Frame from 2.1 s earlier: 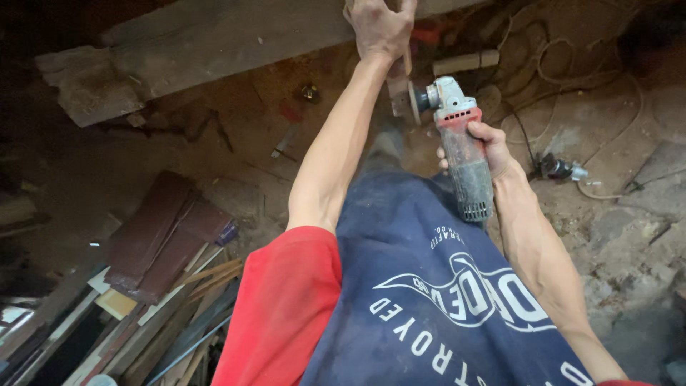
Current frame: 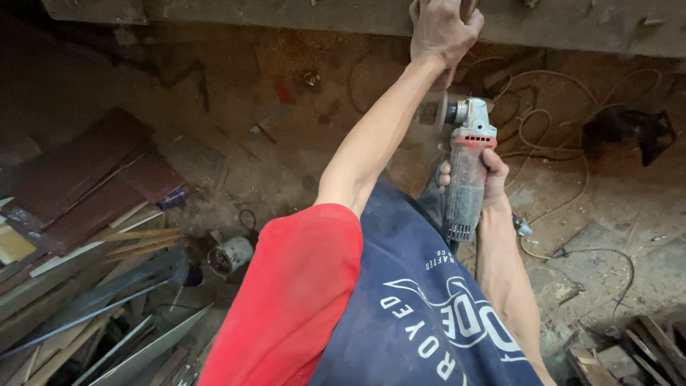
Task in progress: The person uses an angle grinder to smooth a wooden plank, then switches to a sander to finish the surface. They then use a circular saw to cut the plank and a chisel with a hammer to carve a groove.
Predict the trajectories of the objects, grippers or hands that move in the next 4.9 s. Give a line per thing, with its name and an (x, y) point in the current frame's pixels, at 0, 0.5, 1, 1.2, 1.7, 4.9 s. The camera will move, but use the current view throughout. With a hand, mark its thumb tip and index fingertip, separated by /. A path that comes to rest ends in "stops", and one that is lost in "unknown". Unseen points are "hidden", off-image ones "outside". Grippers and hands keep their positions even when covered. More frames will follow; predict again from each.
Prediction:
grey and red angle grinder: (467, 169) (479, 179) (547, 160) (551, 158) (557, 165) (451, 102)
right hand: (489, 153)/(450, 143) (493, 161)/(466, 151) (573, 149)/(537, 128) (578, 152)/(549, 124) (581, 166)/(552, 142) (427, 118)/(453, 104)

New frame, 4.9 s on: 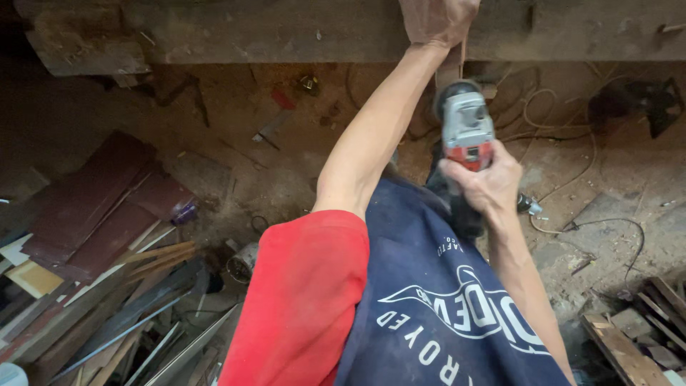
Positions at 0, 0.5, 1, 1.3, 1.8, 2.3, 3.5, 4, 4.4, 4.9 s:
grey and red angle grinder: (467, 145) (453, 137) (503, 167) (477, 163) (472, 166) (463, 165) (471, 153) (475, 178) (529, 159) (535, 131)
notched reddish-brown wooden rail: hidden hidden (446, 13) (447, 11) (448, 1) outside outside outside outside outside
right hand: (446, 162)/(468, 144) (435, 155)/(458, 135) (517, 154)/(490, 146) (499, 139)/(450, 142) (494, 142)/(443, 145) (489, 141)/(434, 143) (493, 130)/(445, 131) (491, 152)/(460, 148) (548, 136)/(517, 135) (548, 106)/(522, 107)

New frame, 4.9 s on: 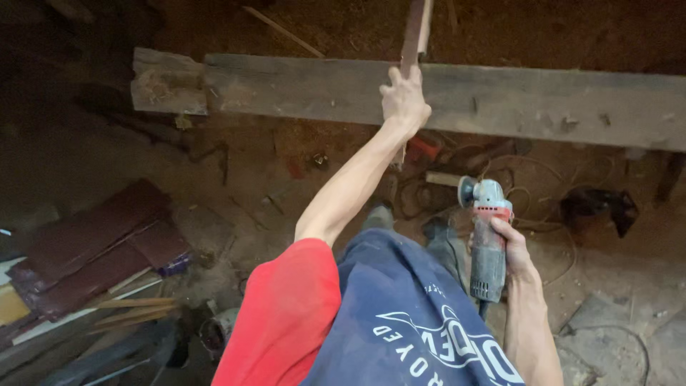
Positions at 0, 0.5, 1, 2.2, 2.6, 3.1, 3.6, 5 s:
grey and red angle grinder: (489, 238) (479, 234) (489, 235) (411, 218) (403, 216) (456, 240) (435, 241) (430, 225)
notched reddish-brown wooden rail: (413, 59) (406, 65) (400, 112) (391, 126) (393, 130) (392, 129) (390, 130) (388, 94)
left hand: (417, 104)/(413, 65) (423, 97)/(405, 81) (405, 118)/(388, 94) (401, 133)/(386, 107) (399, 133)/(384, 110) (402, 140)/(388, 104) (400, 139)/(386, 105) (401, 129)/(386, 90)
right hand: (495, 219)/(478, 218) (481, 214)/(469, 215) (486, 224)/(481, 220) (398, 231)/(418, 214) (389, 235)/(410, 215) (454, 231)/(448, 226) (444, 219)/(415, 225) (440, 205)/(407, 210)

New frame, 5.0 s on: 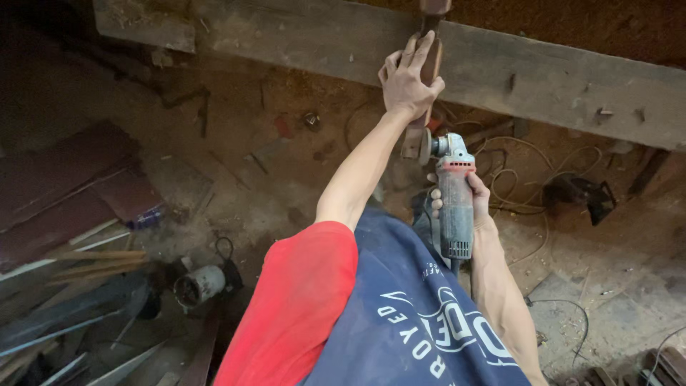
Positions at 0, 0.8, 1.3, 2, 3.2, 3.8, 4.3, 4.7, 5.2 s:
grey and red angle grinder: (456, 195) (436, 216) (427, 208) (431, 207) (438, 229) (424, 187) (452, 209) (436, 204) (431, 207)
notched reddish-brown wooden rail: (431, 43) (419, 66) (409, 70) (402, 66) (411, 65) (411, 43) (418, 73) (408, 79) (406, 76)
left hand: (437, 86)/(430, 37) (424, 94)/(418, 43) (414, 93)/(409, 41) (407, 90)/(401, 40) (416, 92)/(407, 42) (427, 87)/(411, 43) (423, 100)/(419, 51) (417, 99)/(409, 51) (414, 96)/(405, 50)
right hand: (472, 174)/(431, 177) (447, 195)/(419, 198) (442, 185)/(410, 186) (446, 189)/(414, 187) (444, 214)/(425, 211) (409, 197)/(425, 181) (467, 193)/(439, 193) (451, 183)/(419, 187) (445, 185)/(412, 188)

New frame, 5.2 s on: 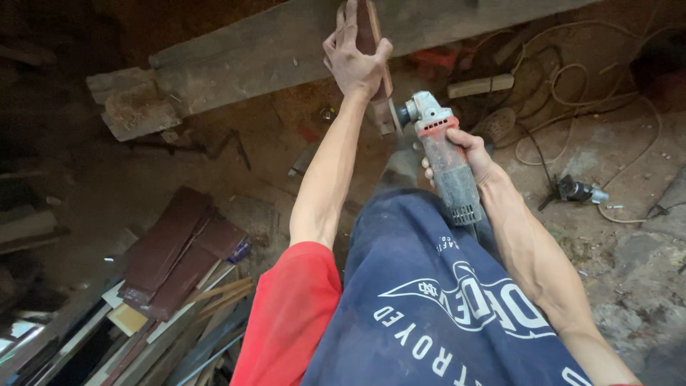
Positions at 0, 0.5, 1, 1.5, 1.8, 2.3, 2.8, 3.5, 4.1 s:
grey and red angle grinder: (446, 159) (478, 160) (435, 166) (295, 229) (263, 222) (235, 206) (227, 186) (380, 205) (458, 205)
notched reddish-brown wooden rail: (367, 27) outside (297, 60) (217, 229) (227, 234) (130, 192) hidden hidden hidden
left hand: (386, 45)/outside (383, 32)/(335, 22) (355, 134)/(343, 128) (277, 235)/(270, 238) (263, 232)/(266, 235) (169, 192)/(171, 194) (201, 184)/(211, 182) (300, 191)/(298, 181) (410, 181)/(409, 171)
right hand: (451, 130)/(421, 144) (505, 123)/(463, 128) (451, 147)/(435, 135) (307, 221)/(303, 209) (274, 216)/(275, 205) (252, 201)/(258, 193) (242, 187)/(248, 173) (376, 195)/(375, 189) (447, 201)/(449, 194)

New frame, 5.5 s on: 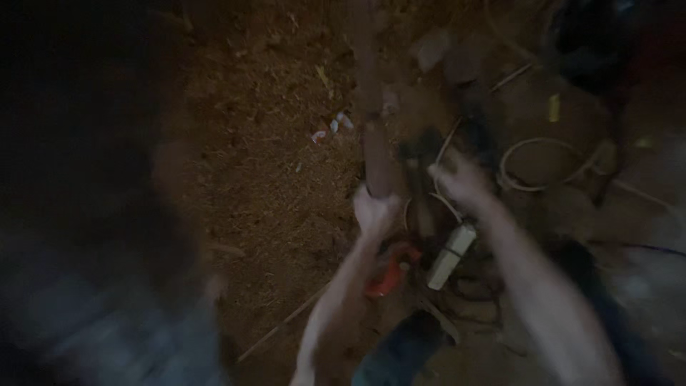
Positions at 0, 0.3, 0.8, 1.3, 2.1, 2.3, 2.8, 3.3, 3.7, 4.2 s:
reddish-brown wooden rail with shavings on its edge: (373, 118) (441, 190) (341, 217) (302, 209) stops
left hand: (395, 195)/(381, 186) (429, 379)/(397, 342) outside outside (623, 357)/(608, 338) (564, 370)/(547, 355) outside/(536, 377) outside outside outside
right hand: (434, 172)/(448, 152) (403, 294)/(435, 263) outside outside/(396, 375) (678, 186)/outside (675, 165)/outside outside outside outside outside

